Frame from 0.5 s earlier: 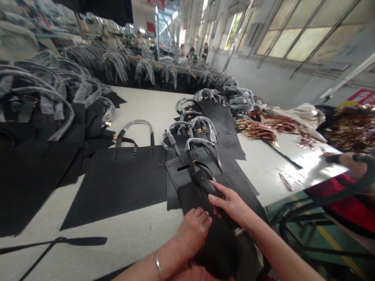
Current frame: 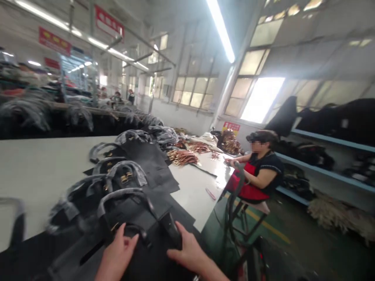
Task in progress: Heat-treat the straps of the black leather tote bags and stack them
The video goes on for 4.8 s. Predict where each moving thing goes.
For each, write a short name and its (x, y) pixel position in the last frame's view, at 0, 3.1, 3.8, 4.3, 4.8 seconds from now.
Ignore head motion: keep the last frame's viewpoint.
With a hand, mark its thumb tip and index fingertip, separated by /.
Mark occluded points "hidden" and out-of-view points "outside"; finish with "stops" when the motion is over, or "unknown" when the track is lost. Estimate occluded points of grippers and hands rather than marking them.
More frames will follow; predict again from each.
black handheld tool with hose: (173, 233) (184, 235) (159, 263) (137, 265) (130, 256)
black leather tote panel with wrapped handle: hidden (133, 253) outside outside outside
left hand: (135, 233)/(127, 225) (66, 251)/(62, 235) outside/(153, 278) outside outside
right hand: (170, 254)/(174, 222) (177, 247)/(186, 249) (145, 266)/(149, 248) (123, 270)/(134, 271) (113, 258)/(124, 257)

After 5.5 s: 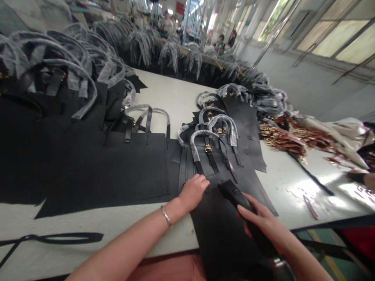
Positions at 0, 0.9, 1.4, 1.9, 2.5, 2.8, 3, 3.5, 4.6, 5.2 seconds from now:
black handheld tool with hose: (243, 211) (242, 219) (240, 218) (240, 217) (239, 216) (238, 216) (239, 220) (233, 215) (210, 208) (219, 204)
left hand: (207, 188)/(208, 189) (211, 183)/(209, 185) (210, 191)/(204, 193) (211, 181)/(209, 184) (213, 186)/(210, 186) (210, 184)/(209, 187) (209, 215)/(209, 212) (207, 217)/(210, 210) (213, 240)/(214, 233) (191, 189)/(191, 189)
right hand: (238, 205)/(236, 194) (239, 215)/(237, 202) (238, 216)/(237, 201) (237, 217)/(237, 201) (236, 217)/(237, 200) (234, 217)/(236, 199) (233, 215)/(228, 202) (223, 201)/(223, 208) (200, 203)/(203, 208) (216, 205)/(217, 192)

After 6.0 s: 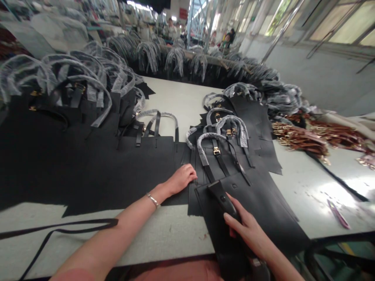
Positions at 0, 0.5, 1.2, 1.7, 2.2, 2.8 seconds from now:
black handheld tool with hose: (229, 209) (229, 211) (213, 201) (238, 199) (280, 231) (272, 223)
black leather tote panel with wrapped handle: (236, 226) (237, 227) (233, 213) (236, 232) (231, 232) (216, 231)
left hand: (198, 176)/(195, 180) (197, 174)/(196, 179) (212, 229)/(217, 225) (226, 274)/(225, 235) (210, 259)/(223, 263) (238, 225)/(242, 212)
right hand: (226, 213)/(225, 195) (225, 214)/(226, 195) (207, 202)/(203, 196) (225, 190)/(225, 178) (271, 215)/(264, 206) (257, 202)/(254, 207)

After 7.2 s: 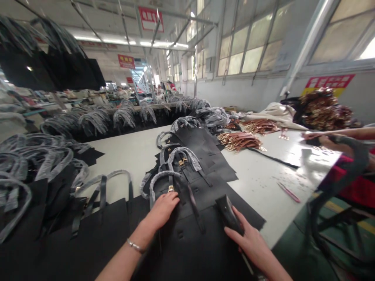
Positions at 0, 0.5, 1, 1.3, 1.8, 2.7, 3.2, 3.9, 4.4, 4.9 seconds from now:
black handheld tool with hose: (233, 222) (234, 226) (236, 229) (237, 231) (234, 227) (223, 248) (229, 257) (230, 278) outside outside
black leather tote panel with wrapped handle: (185, 254) (188, 223) (189, 273) outside outside outside outside outside outside outside
left hand: (175, 204)/(182, 203) (172, 207)/(170, 206) unknown

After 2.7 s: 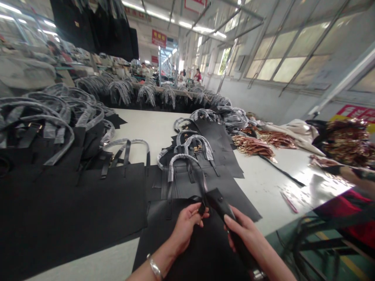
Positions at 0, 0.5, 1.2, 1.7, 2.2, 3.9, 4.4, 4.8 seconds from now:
black handheld tool with hose: (229, 220) (232, 227) (230, 240) (230, 245) (225, 254) (245, 226) (263, 230) (277, 240)
black leather tote panel with wrapped handle: (190, 248) (188, 252) (188, 258) (186, 259) (188, 259) hidden hidden hidden
left hand: (204, 216)/(206, 206) (200, 215)/(204, 209) (194, 216)/(195, 218) (196, 240)/(198, 226) (201, 233)/(204, 228) unknown
right hand: (226, 218)/(221, 207) (227, 224)/(222, 211) (234, 253)/(229, 229) (230, 255)/(227, 231) (227, 267)/(218, 241) (241, 230)/(234, 218) (265, 229)/(260, 219) (279, 239)/(275, 230)

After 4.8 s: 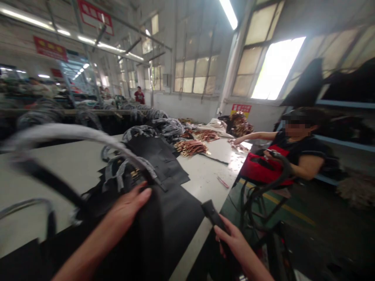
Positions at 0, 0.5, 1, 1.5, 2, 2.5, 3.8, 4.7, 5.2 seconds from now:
black handheld tool with hose: (218, 224) (210, 240) (202, 229) (199, 219) (189, 226) (193, 217) hidden (181, 207) (171, 217)
black leather tote panel with wrapped handle: hidden (168, 278) (165, 273) (166, 271) (168, 263) (169, 264) (163, 243) (166, 263) (165, 263)
right hand: (216, 224)/(217, 214) (202, 235)/(200, 229) (194, 220)/(195, 226) (192, 213)/(191, 210) (178, 220)/(179, 224) (183, 211)/(184, 211) unknown

